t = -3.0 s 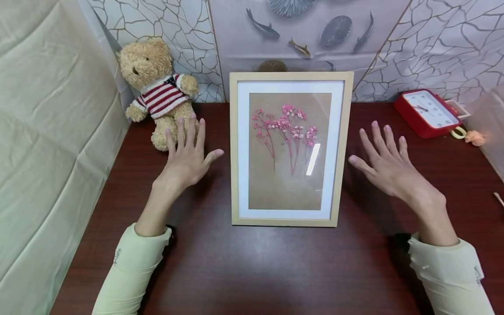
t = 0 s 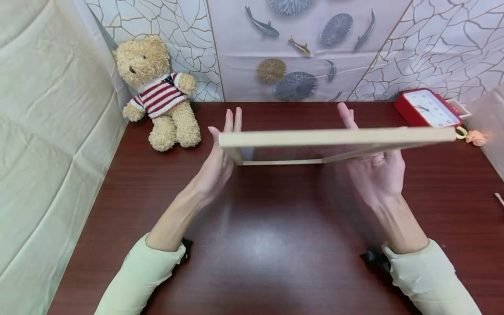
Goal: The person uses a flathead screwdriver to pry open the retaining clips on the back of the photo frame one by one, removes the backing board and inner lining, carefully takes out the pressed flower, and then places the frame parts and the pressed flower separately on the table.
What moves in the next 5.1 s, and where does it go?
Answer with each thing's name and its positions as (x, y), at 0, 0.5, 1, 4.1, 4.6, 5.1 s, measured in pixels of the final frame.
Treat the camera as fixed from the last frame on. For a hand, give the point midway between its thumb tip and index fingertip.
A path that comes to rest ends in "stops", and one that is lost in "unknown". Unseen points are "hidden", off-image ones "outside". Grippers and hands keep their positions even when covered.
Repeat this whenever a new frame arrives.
wooden photo frame: (303, 151) (300, 168) (290, 179) (287, 186) stops
yellow-handled flathead screwdriver: (501, 200) (501, 200) (501, 200) hidden hidden (476, 194)
left hand: (229, 116) (232, 129) (231, 145) (263, 144) (259, 147) (256, 142)
right hand: (377, 124) (367, 120) (355, 130) unknown

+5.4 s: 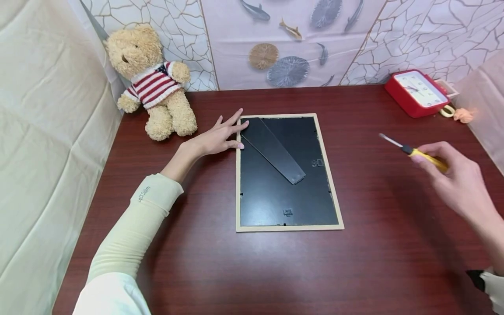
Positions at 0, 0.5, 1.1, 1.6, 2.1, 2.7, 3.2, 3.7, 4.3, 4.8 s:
yellow-handled flathead screwdriver: (413, 152) (336, 145) (312, 138) (296, 134) (270, 129) (262, 127) (256, 122) (243, 120) (251, 118) (257, 117)
right hand: (418, 156) (341, 149) (318, 140) (301, 136) (276, 131) (266, 127) (260, 122) (255, 118) (245, 117) (264, 120)

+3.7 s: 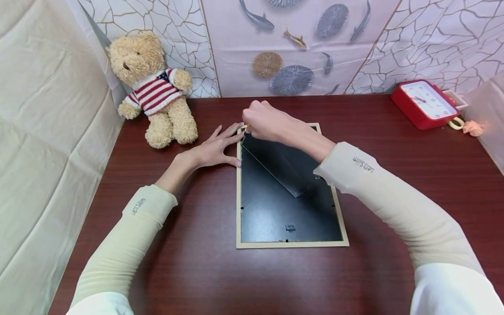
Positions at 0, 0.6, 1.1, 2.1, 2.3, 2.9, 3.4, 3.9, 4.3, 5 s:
yellow-handled flathead screwdriver: (245, 129) (252, 128) (259, 127) (295, 186) (283, 197) (270, 202) (266, 200) (256, 196) (249, 192) (309, 152)
left hand: (250, 148) (249, 149) (251, 147) (248, 187) (245, 200) (245, 200) (246, 200) (246, 200) (246, 200) (248, 208)
right hand: (256, 128) (247, 126) (266, 130) (300, 185) (288, 197) (275, 202) (270, 201) (258, 200) (251, 202) (292, 144)

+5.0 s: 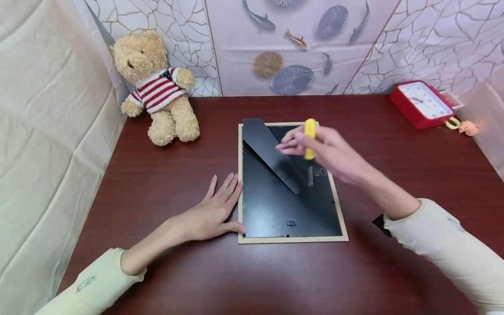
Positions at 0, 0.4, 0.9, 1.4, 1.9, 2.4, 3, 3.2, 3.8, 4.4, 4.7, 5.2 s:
wooden photo frame: (287, 177) (287, 177) (284, 176) (285, 174) (284, 165) (293, 160) stops
yellow-handled flathead screwdriver: (310, 149) (332, 123) (329, 126) (353, 148) (365, 170) (373, 189) (369, 163) (322, 149) (278, 141) (262, 148) (260, 147) (256, 142)
left hand: (249, 204) (253, 219) (239, 208) (219, 195) (231, 160) (241, 152) (243, 149) stops
right hand: (292, 141) (319, 124) (322, 130) (350, 151) (361, 174) (369, 193) (371, 139) (327, 143) (281, 140) (262, 149) (261, 147) (256, 146)

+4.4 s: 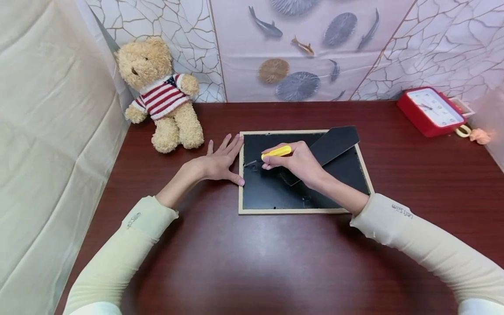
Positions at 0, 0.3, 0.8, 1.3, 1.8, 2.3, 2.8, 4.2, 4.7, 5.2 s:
wooden photo frame: (303, 170) (303, 170) (303, 170) (303, 170) (303, 170) (303, 170) (303, 170) (304, 178) (297, 182) (299, 181)
yellow-handled flathead screwdriver: (267, 157) (265, 155) (261, 150) (259, 148) (255, 147) (241, 143) (286, 120) (349, 153) (352, 176) (361, 155)
right hand: (267, 157) (266, 155) (261, 154) (257, 154) (255, 154) (244, 154) (279, 127) (349, 163) (350, 186) (350, 168)

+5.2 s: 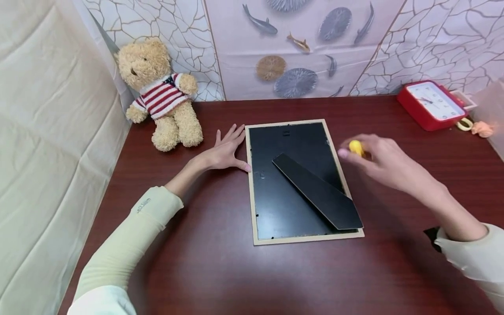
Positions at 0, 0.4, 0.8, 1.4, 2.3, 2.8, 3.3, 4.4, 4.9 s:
yellow-handled flathead screwdriver: (358, 150) (314, 148) (286, 141) (280, 139) (273, 131) (269, 130) (261, 128) (292, 207) (286, 209)
left hand: (254, 149) (260, 145) (263, 147) (262, 148) (262, 148) (262, 148) (263, 148) (262, 202) (262, 203)
right hand: (347, 163) (310, 151) (289, 141) (284, 140) (272, 137) (270, 136) (264, 138) (294, 207) (290, 210)

